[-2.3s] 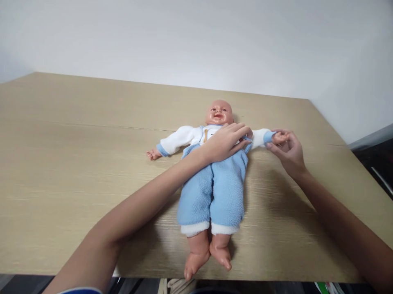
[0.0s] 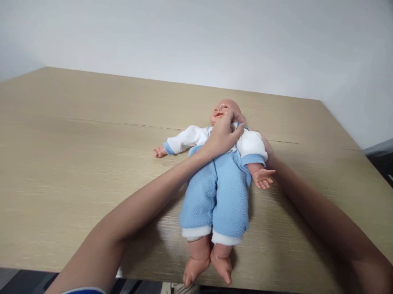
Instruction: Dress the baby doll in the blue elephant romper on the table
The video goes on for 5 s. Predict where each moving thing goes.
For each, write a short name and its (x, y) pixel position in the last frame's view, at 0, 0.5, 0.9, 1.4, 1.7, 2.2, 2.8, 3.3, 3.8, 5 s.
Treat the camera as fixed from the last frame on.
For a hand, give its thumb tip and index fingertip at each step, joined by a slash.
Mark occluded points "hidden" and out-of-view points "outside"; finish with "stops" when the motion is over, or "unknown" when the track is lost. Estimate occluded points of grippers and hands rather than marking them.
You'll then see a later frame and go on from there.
left hand: (241, 124)/(241, 123) (240, 131)/(242, 129) (246, 138)/(244, 133) (241, 136)/(242, 132) (242, 134)/(240, 130) (199, 149)/(196, 145) (197, 151)/(192, 156) (196, 151)/(193, 156) (199, 145)/(194, 153) (257, 158)/(259, 140)

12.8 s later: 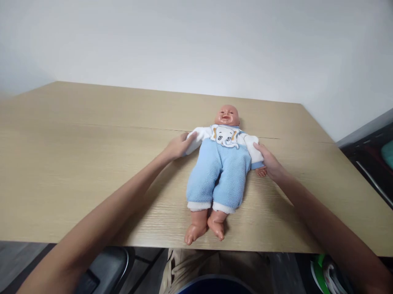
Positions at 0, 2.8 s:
baby doll: (221, 159) outside
left hand: (198, 132)/(194, 141) outside

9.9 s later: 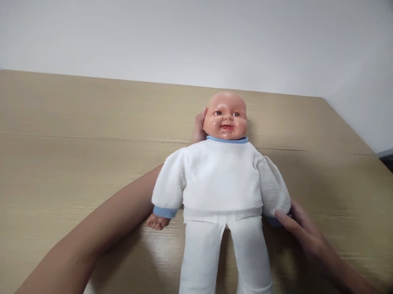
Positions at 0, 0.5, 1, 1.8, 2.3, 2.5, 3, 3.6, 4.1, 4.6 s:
baby doll: (224, 196) (223, 185) stops
right hand: (274, 208)/(264, 191) (268, 213)/(269, 188) (268, 212)/(270, 187) (267, 207)/(267, 187) stops

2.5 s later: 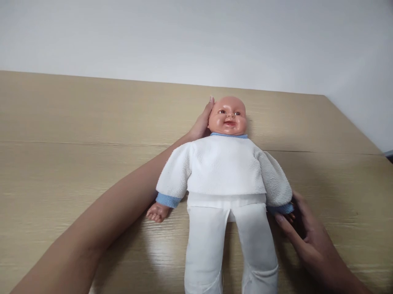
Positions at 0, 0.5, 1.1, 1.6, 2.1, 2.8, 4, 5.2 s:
baby doll: (227, 190) (226, 190) (226, 191) (226, 191) (226, 191) (226, 191) (225, 191) (243, 243)
left hand: (214, 95)/(233, 104) (213, 94)/(226, 98) (213, 94)/(228, 99) (213, 95)/(227, 100) (215, 97)/(230, 103) (215, 98)/(230, 103) (212, 103)/(228, 112) outside
right hand: (275, 213)/(275, 192) (276, 214)/(276, 191) (277, 214)/(276, 192) (276, 215)/(275, 192) (276, 215)/(276, 191) (275, 214)/(275, 188) (273, 208)/(275, 186) outside

